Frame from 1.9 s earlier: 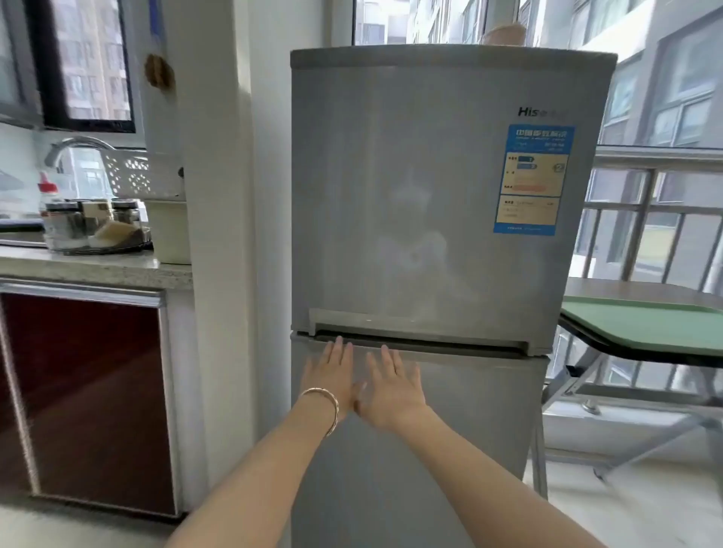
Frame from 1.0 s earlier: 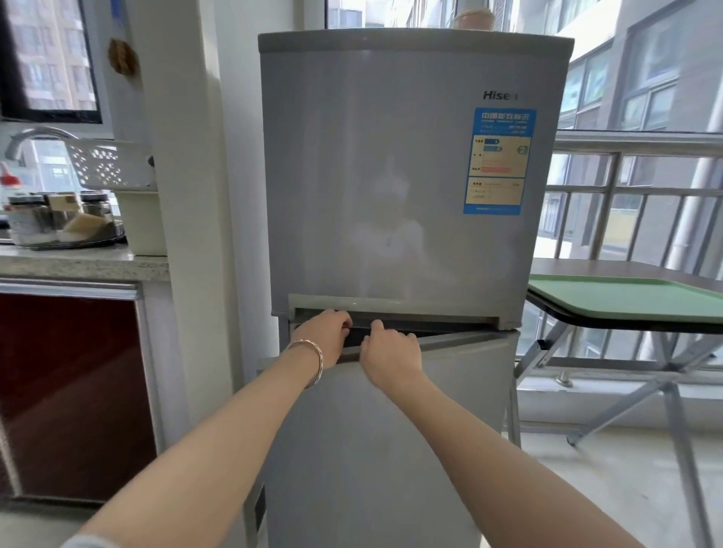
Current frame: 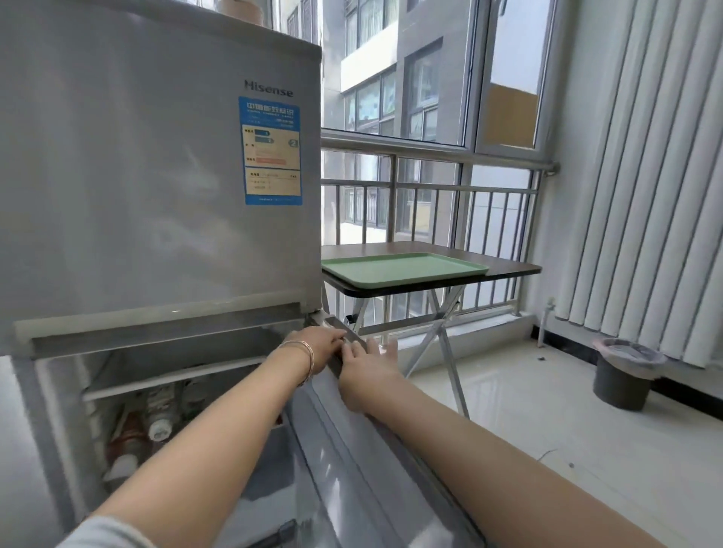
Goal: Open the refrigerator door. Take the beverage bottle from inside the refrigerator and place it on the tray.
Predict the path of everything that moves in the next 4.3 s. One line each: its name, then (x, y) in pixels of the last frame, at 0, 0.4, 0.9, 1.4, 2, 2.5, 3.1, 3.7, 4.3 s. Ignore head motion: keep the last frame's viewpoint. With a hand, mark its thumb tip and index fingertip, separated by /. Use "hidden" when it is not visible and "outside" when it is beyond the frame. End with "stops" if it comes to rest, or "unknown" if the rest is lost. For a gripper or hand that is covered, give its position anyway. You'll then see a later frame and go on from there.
gray lower refrigerator door: (378, 475) (432, 454) (422, 434) stops
pale drink bottle with white cap and green neck band: hidden (267, 386) (267, 386) (262, 387) (259, 389) (246, 399) (300, 310) (359, 217) (349, 228)
left hand: (338, 338)/(346, 330) (376, 347)/(372, 321) (343, 332)/(339, 332) (235, 385)/(235, 389) (227, 417)/(231, 389) (240, 416)/(242, 392) (330, 310)/(305, 280) (357, 206)/(351, 227) (354, 225)/(351, 240)
right hand: (354, 379)/(348, 335) (383, 365)/(393, 327) (383, 346)/(386, 345) (248, 388)/(247, 382) (256, 419)/(253, 400) (254, 407)/(238, 386) (315, 304)/(342, 252) (342, 244)/(359, 234) (349, 239)/(359, 233)

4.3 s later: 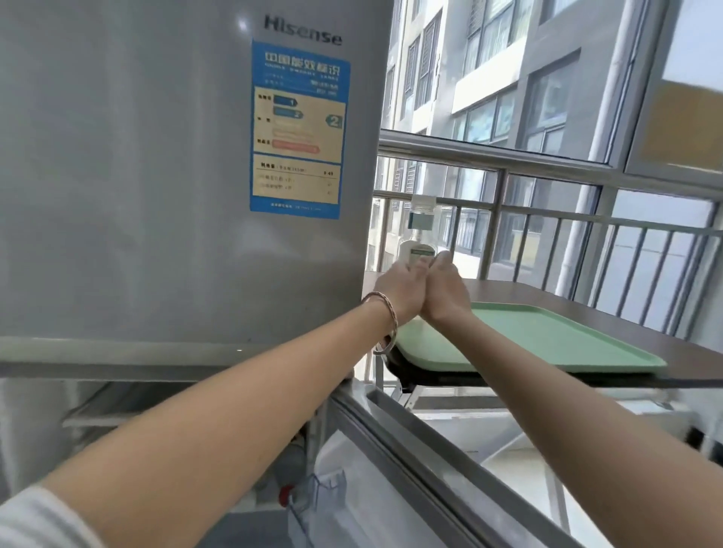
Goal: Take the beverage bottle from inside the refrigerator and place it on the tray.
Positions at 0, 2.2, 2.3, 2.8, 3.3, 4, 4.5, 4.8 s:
clear ribbed bottle with green cap: hidden (194, 498) (196, 490) (329, 270) (475, 238) (456, 247) stops
left hand: (423, 255)/(418, 277) (215, 456)/(206, 462) (203, 464)/(199, 458) (366, 236)/(322, 248) (485, 256)/(456, 275) (472, 277)/(457, 296) (339, 306)/(316, 278) (191, 454)/(208, 427)
right hand: (414, 274)/(432, 266) (206, 446)/(213, 399) (204, 419)/(216, 370) (297, 393)/(344, 300) (443, 300)/(497, 271) (448, 295)/(472, 283) (355, 336)/(372, 299) (168, 500)/(204, 429)

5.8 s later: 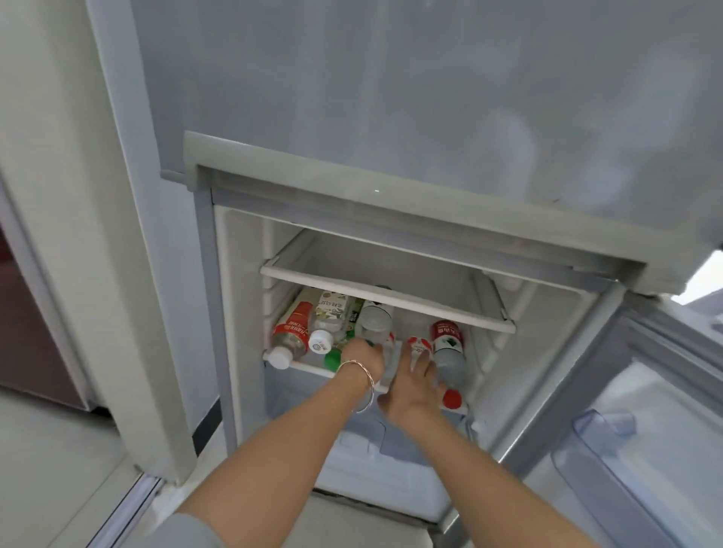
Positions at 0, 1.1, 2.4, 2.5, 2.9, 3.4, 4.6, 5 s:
water bottle with green cap and green-white label: (375, 324) outside outside outside outside stops
white-capped bottle with yellow cartoon label: (328, 320) (328, 320) (328, 320) (328, 320) (328, 320) (328, 320) (321, 313) (333, 369)
right hand: (385, 398)/(413, 340) (639, 411)/(590, 271) outside outside outside (454, 331)/(446, 308) (366, 387)/(379, 337) (376, 415)/(400, 355)

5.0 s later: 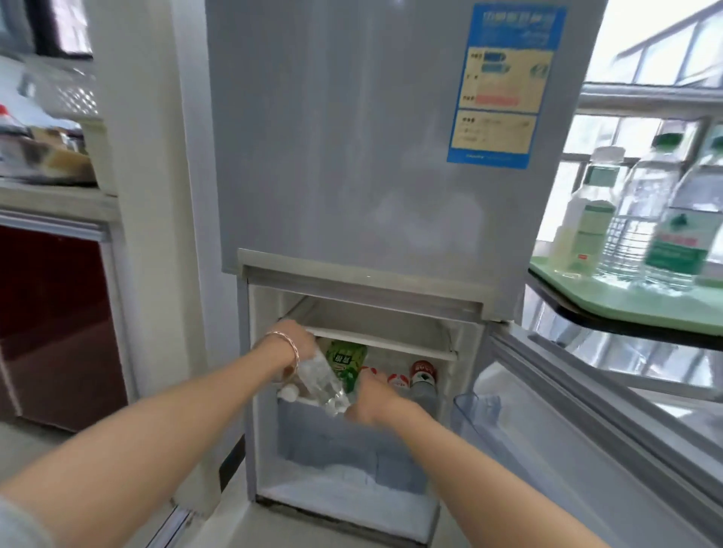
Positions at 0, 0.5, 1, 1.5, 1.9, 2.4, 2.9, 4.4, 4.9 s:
white-capped bottle with yellow cartoon label: (319, 379) (465, 338) (675, 194) (614, 221) (619, 224) stops
water bottle with red cap and red label: (424, 384) (424, 384) (424, 384) (424, 384) (424, 384) (424, 384) (422, 389) (426, 340) outside
left hand: (310, 340)/(304, 350) (524, 254)/(495, 274) (643, 157)/(608, 190) (613, 207)/(598, 230) (548, 215)/(552, 219) (390, 345)/(378, 362) (395, 389)/(389, 402) (446, 314)/(444, 303) outside
right hand: (349, 413)/(368, 377) (440, 393)/(454, 326) (598, 224)/(687, 213) (577, 244)/(655, 225) (578, 247)/(591, 226) (368, 377)/(386, 368) (402, 416)/(423, 405) (441, 276)/(458, 241) (663, 273)/(709, 248)

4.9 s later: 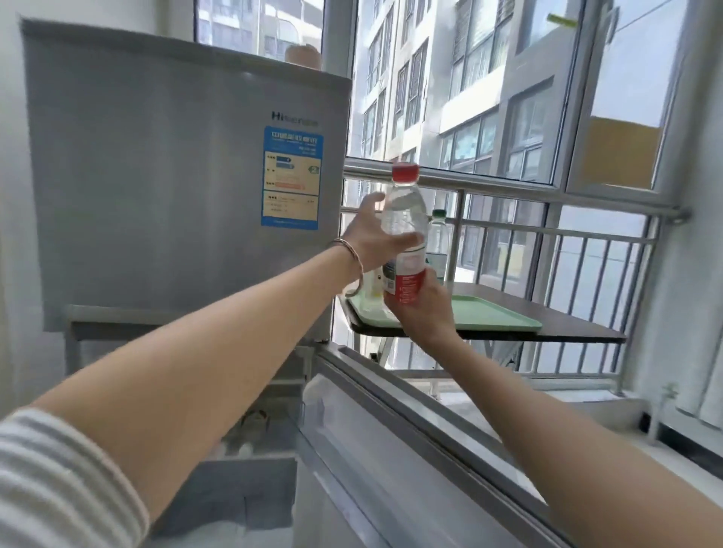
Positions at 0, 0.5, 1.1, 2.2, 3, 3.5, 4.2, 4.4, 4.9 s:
water bottle with red cap and red label: (404, 237) (418, 253) stops
clear bottle with white cap and red-white label: hidden hidden hidden (251, 427) (234, 413) (342, 263) (449, 264) (448, 261) (444, 259)
left hand: (425, 238)/(389, 203) (431, 262)/(416, 281) (360, 267)/(361, 282) (222, 424)/(220, 428) (245, 421)/(233, 403) (361, 259)/(340, 246) (453, 275)/(451, 268) (458, 278)/(451, 267) (398, 267)/(394, 262)
right hand: (383, 295)/(407, 279) (410, 290)/(415, 292) (374, 277)/(380, 266) (240, 468)/(242, 443) (229, 372)/(238, 348) (334, 307)/(360, 267) (439, 304)/(448, 284) (440, 291)/(440, 287) (414, 277)/(415, 255)

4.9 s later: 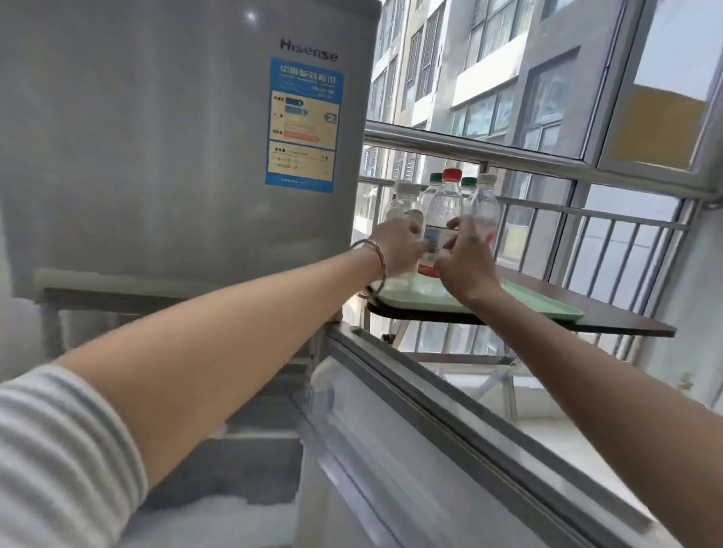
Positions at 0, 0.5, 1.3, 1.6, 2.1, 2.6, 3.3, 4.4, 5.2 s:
clear bottle with white cap and red-white label: (225, 408) (225, 408) (225, 408) (227, 403) (232, 411) (332, 261) (418, 227) hidden hidden
left hand: (429, 240)/(422, 234) (235, 353)/(228, 372) (180, 432)/(173, 440) (186, 436)/(189, 430) (249, 405)/(240, 396) (356, 242)/(335, 249) (437, 245)/(417, 223) (182, 432)/(173, 422) (184, 401)/(173, 423)
right hand: (445, 253)/(448, 227) (222, 374)/(237, 355) (212, 456)/(213, 425) (227, 430)/(223, 411) (226, 363)/(232, 335) (323, 281)/(365, 246) (394, 275)/(413, 248) (196, 449)/(204, 424) (206, 454)/(212, 428)

